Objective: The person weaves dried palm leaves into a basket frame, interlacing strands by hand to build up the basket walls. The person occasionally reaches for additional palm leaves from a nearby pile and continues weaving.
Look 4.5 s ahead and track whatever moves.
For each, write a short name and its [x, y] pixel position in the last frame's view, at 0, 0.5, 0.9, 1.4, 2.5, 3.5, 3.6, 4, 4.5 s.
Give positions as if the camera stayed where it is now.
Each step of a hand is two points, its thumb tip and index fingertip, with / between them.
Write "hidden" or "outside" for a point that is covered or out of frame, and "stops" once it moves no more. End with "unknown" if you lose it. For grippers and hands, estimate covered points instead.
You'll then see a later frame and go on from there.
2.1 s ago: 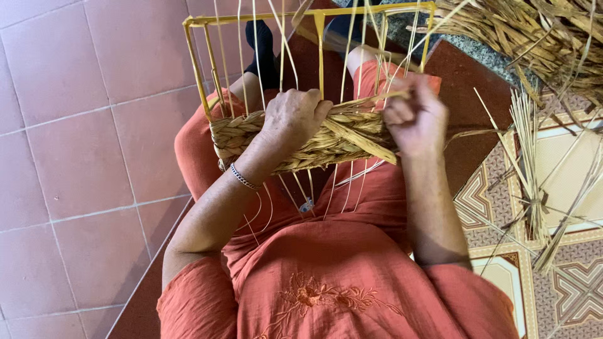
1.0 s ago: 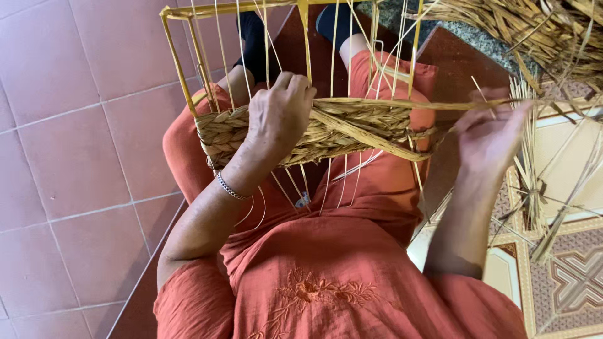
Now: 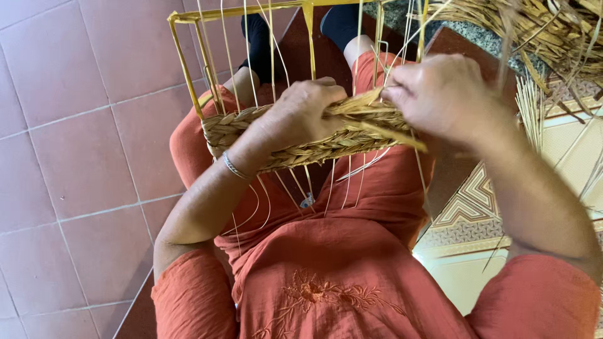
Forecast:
left hand: [344, 122]/[337, 111] [342, 100]/[344, 86] [344, 124]/[336, 124] [330, 112]/[324, 119] [331, 103]/[328, 101] [350, 81]/[347, 82] [347, 88]/[347, 89] [345, 87]/[343, 89] [348, 111]/[357, 96]
right hand: [388, 90]/[397, 92] [403, 86]/[405, 95] [424, 102]/[414, 82] [439, 63]/[441, 49] [393, 110]/[403, 91] [369, 128]/[374, 118] [382, 121]/[386, 115] [377, 109]/[377, 76] [389, 89]/[396, 82]

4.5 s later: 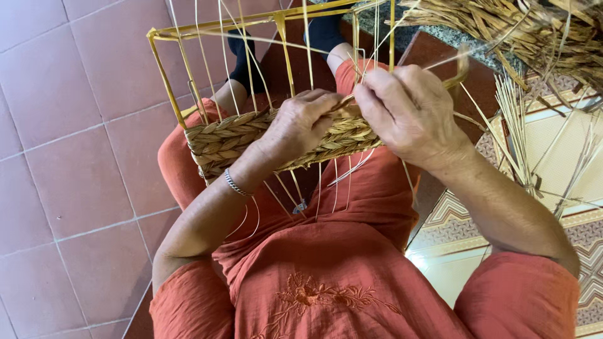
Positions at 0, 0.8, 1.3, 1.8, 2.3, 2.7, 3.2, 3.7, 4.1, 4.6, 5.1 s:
partly woven basket on yellow frame: [287, 119] [288, 117] [288, 120] [302, 106] [295, 117] [292, 124] [291, 122] [290, 124] stops
dried palm leaf strand: hidden hidden hidden [520, 23] [523, 67] [437, 116] [376, 119] [375, 121] [373, 116] [390, 119] hidden
left hand: [331, 116]/[338, 100] [332, 105]/[330, 104] [321, 83]/[319, 72] [341, 108]/[340, 100] [335, 116]/[337, 105] [329, 119]/[326, 110] [321, 117]/[321, 114] [323, 137]/[323, 133] [327, 102]/[322, 75] [349, 102]/[349, 100] [363, 125]/[346, 118]
right hand: [367, 91]/[372, 85] [370, 107]/[377, 101] [419, 116]/[418, 111] [489, 14]/outside [544, 60]/[543, 46] [463, 111]/[464, 104] [367, 124]/[370, 118] [338, 120]/[354, 115] [368, 114]/[376, 104] [395, 122]/[401, 116] [385, 82]/[402, 84]

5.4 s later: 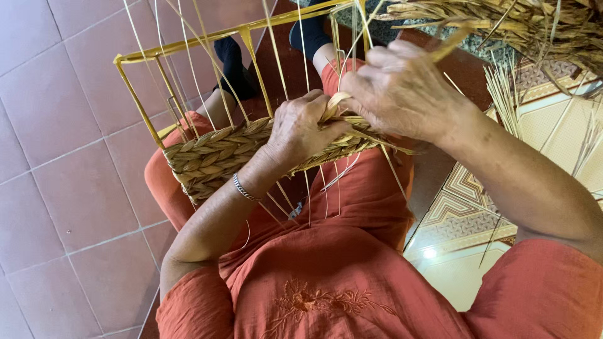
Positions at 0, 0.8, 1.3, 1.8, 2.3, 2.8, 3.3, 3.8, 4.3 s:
left hand: [348, 126]/[326, 113] [319, 96]/[324, 96] [325, 91]/[315, 78] [328, 94]/[329, 95] [328, 94]/[333, 97] [349, 122]/[342, 112] [341, 105]/[335, 105] [336, 92]/[328, 59] [348, 116]/[357, 99]
right hand: [347, 97]/[360, 88] [385, 83]/[387, 82] [351, 108]/[363, 104] [355, 135]/[361, 115] [358, 138]/[361, 115] [358, 106]/[366, 90] [354, 103]/[372, 95] [378, 122]/[393, 113] [404, 80]/[411, 75]

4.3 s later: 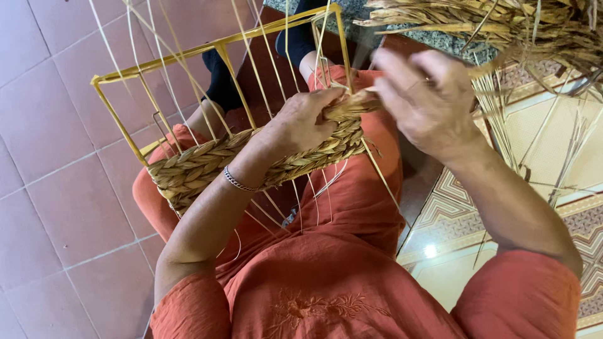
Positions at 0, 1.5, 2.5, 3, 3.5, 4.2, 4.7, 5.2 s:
partly woven basket on yellow frame: [247, 139] [248, 141] [252, 138] [265, 93] [221, 120] [208, 117] [227, 110] [224, 108]
left hand: [331, 122]/[339, 104] [338, 118]/[346, 102] [376, 108]/[350, 110] [354, 109]/[357, 97] [208, 123]/[204, 109] [137, 116]/[97, 111] [139, 110]/[123, 106] [134, 119]/[125, 110]
right hand: [381, 85]/[388, 79] [404, 125]/[399, 111] [354, 96]/[349, 80] [363, 65]/[363, 57] [303, 48]/[302, 40] [276, 50]/[276, 43] [275, 49]/[275, 43] [280, 46]/[281, 41]

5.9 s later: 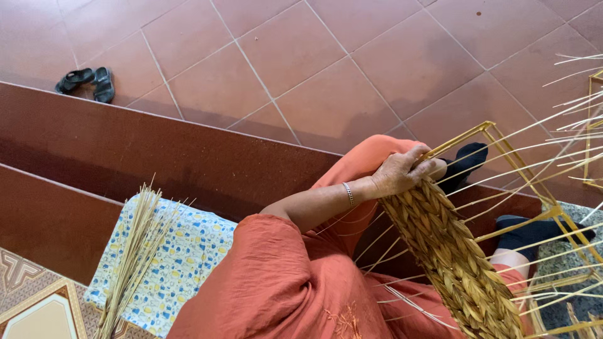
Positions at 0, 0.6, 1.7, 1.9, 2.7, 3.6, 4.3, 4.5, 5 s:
partly woven basket on yellow frame: [466, 245] [463, 243] [465, 240] [462, 243] [414, 254] [419, 259] [445, 313] stops
left hand: [436, 161]/[436, 151] [432, 164]/[431, 152] [443, 164]/[439, 154] [441, 165]/[438, 154] [384, 173]/[388, 166] [390, 193]/[404, 186] outside outside outside
right hand: [518, 267]/[521, 266] [515, 263]/[516, 262] [517, 259]/[515, 259] [517, 260]/[514, 259] outside outside outside outside outside

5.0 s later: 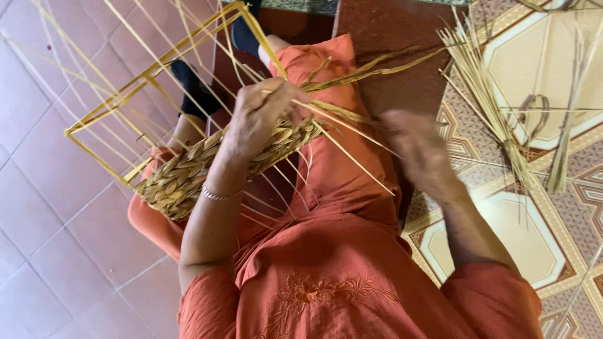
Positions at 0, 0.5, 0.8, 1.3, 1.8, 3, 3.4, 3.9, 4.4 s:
partly woven basket on yellow frame: [217, 146] [219, 142] [216, 139] [221, 134] [216, 138] [216, 140] [215, 140] [214, 138] [205, 138]
left hand: [289, 87]/[306, 102] [344, 112]/[352, 101] [315, 25]/[317, 30] [320, 36]/[323, 14] [330, 73]/[335, 67] [293, 115]/[306, 96] [281, 70]/[283, 55] [289, 75]/[291, 62] [273, 76]/[282, 52]
right hand: [405, 135]/[395, 123] [471, 122]/[460, 120] [487, 116]/[477, 107] [307, 101]/[306, 94] [310, 101]/[313, 99] [305, 57]/[300, 64] [302, 62]/[292, 52] [324, 80]/[316, 63] [311, 92]/[309, 75]

